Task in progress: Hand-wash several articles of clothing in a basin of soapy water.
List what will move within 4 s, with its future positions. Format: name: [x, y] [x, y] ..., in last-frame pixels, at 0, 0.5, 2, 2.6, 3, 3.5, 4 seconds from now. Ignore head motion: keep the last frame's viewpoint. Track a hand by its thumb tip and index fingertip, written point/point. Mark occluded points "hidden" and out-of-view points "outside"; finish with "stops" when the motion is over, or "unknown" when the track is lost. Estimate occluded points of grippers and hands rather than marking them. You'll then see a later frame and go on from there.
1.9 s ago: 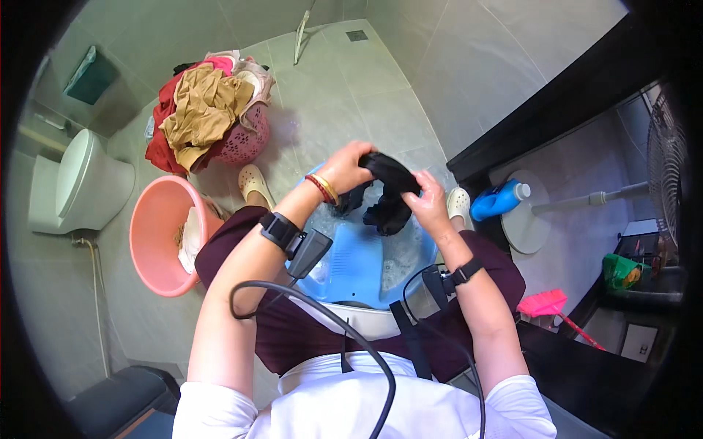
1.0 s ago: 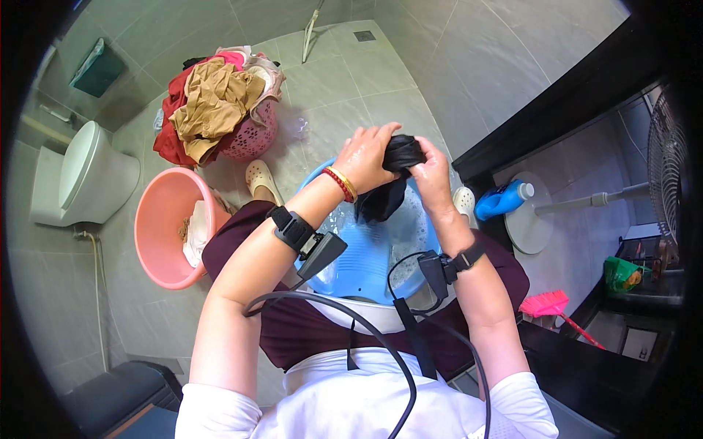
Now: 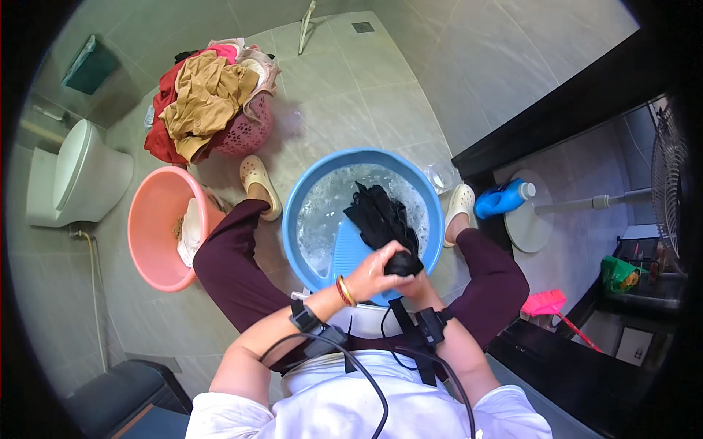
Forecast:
black garment: [387, 227] [369, 237] [387, 217] [380, 231] [400, 256] [380, 277] [384, 264]
left hand: [408, 277]/[408, 256] [328, 219]/[343, 224] [384, 221]/[394, 235] [390, 246]/[380, 249] [401, 254]/[407, 264] [391, 269]/[373, 266] [387, 269]/[380, 253]
right hand: [402, 254]/[383, 246] [386, 239]/[381, 227] [376, 267]/[378, 264] [354, 293]/[356, 290] [384, 293]/[384, 286] [398, 250]/[378, 260] [396, 253]/[392, 252]

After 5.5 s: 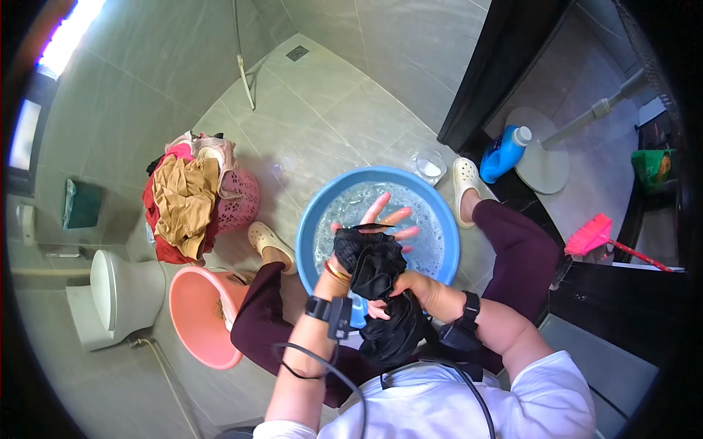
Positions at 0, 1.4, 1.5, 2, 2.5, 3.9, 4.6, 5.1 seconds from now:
black garment: [384, 291] [377, 303] [376, 308] [383, 312] [386, 258] hidden [220, 314] [220, 314]
tan garment: [185, 201] [185, 201] [185, 201] [185, 201] [185, 201] [180, 203] [267, 191] [346, 264]
left hand: [339, 222]/[393, 204] [321, 277]/[356, 236] [360, 277]/[358, 249] [383, 258]/[376, 253] [381, 260]/[366, 239] [193, 230]/[161, 232] [232, 221]/[243, 196] [331, 242]/[339, 236]
right hand: [395, 291]/[377, 298] [387, 257]/[366, 285] [378, 275]/[366, 295] [357, 281]/[363, 277] [380, 255]/[377, 247] [421, 241]/[420, 241] [412, 218]/[401, 214] [430, 227]/[425, 223]

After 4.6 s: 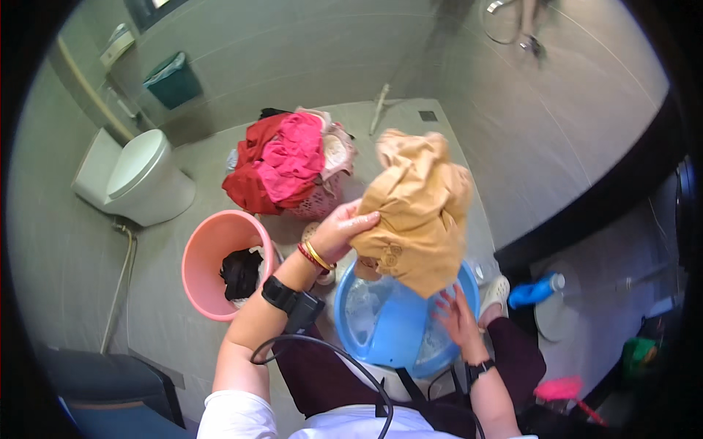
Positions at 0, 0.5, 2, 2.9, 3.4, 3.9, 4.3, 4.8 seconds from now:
tan garment: [415, 212] [392, 302] [426, 297] [408, 275] [404, 279] [403, 283] [409, 291] [415, 282]
left hand: [372, 212]/[384, 201] [390, 278]/[396, 277] [381, 340]/[392, 314] [382, 306]/[384, 277] [393, 304]/[386, 281] [380, 307]/[373, 306] [373, 310]/[371, 303] [389, 299]/[388, 275]
right hand: [461, 295]/[450, 288] [466, 308]/[463, 304] [420, 349]/[435, 332] [430, 318]/[448, 293] [416, 302]/[427, 284] [416, 298]/[420, 285] [440, 315]/[433, 303] [440, 305]/[452, 283]

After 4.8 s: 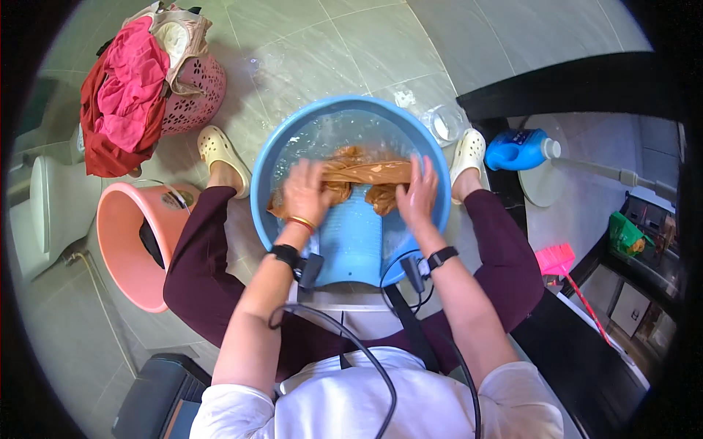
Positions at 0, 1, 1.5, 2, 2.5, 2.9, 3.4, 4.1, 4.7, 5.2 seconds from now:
left hand: [329, 192]/[318, 162] [326, 192]/[327, 167] [321, 218]/[322, 209] [333, 280]/[334, 277] [337, 328]/[344, 328] [371, 324]/[381, 321] [373, 364]/[378, 371] [380, 358]/[402, 340] [311, 386]/[309, 381] [382, 375]/[388, 368]
right hand: [399, 188]/[409, 158] [397, 196]/[384, 185] [422, 219]/[417, 211] [394, 318]/[414, 303] [402, 330]/[415, 322] [380, 349]/[370, 345] [389, 337]/[372, 345] [389, 363]/[381, 360] [438, 373]/[441, 363] [378, 355]/[375, 366]

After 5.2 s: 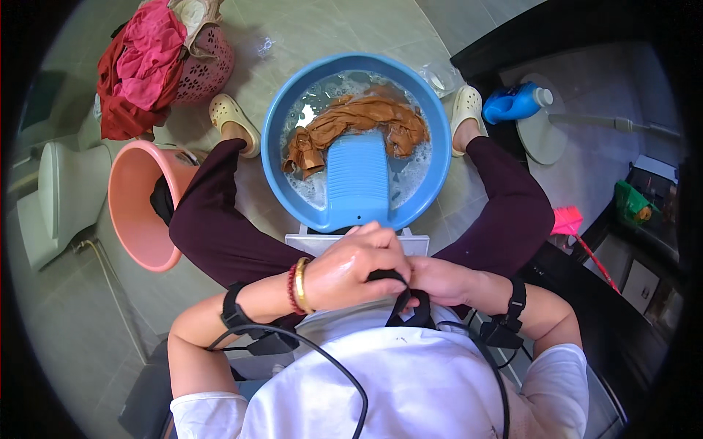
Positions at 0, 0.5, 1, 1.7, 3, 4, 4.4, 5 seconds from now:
tan garment: [357, 119] [357, 119] [357, 119] [357, 119] [355, 126] [346, 154] [342, 156] [350, 149]
left hand: [397, 286]/[403, 276] [396, 263]/[402, 223] [397, 287]/[412, 272] [394, 274]/[403, 269] [370, 135]/[366, 110] [341, 208]/[346, 195] [328, 209]/[335, 206] [329, 197]/[337, 189]
right hand: [392, 273]/[389, 287] [407, 254]/[386, 280] [419, 310]/[398, 303] [412, 284]/[410, 275] [396, 162]/[396, 148] [389, 142]/[393, 135] [385, 141]/[388, 132] [384, 147]/[398, 148]

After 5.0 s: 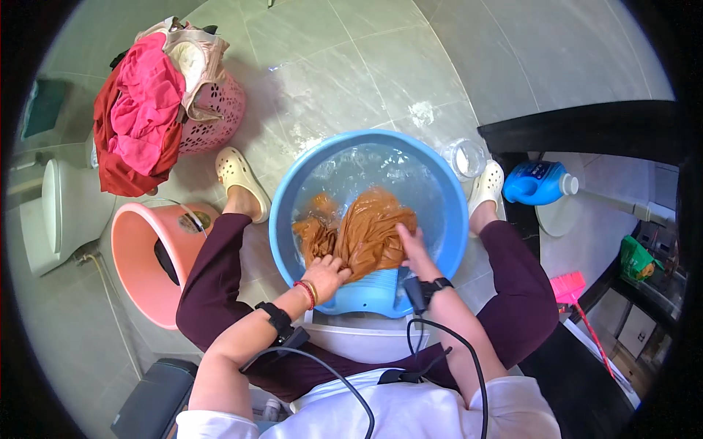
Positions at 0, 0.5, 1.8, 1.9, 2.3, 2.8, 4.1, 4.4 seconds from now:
tan garment: [362, 234] [360, 216] [329, 220] [329, 225] [329, 224] [324, 227] [353, 211] [362, 206]
left hand: [338, 281]/[346, 272] [350, 214]/[347, 187] [376, 228]/[373, 224] [373, 229]/[371, 225] [373, 231]/[369, 230] [369, 258]/[368, 254] [308, 228]/[310, 211] [306, 221]/[309, 210]
right hand: [398, 226]/[412, 223] [397, 214]/[405, 198] [378, 220]/[381, 217] [380, 221]/[385, 218] [380, 230]/[384, 228] [374, 258]/[377, 252] [403, 216]/[396, 210] [424, 213]/[423, 206]

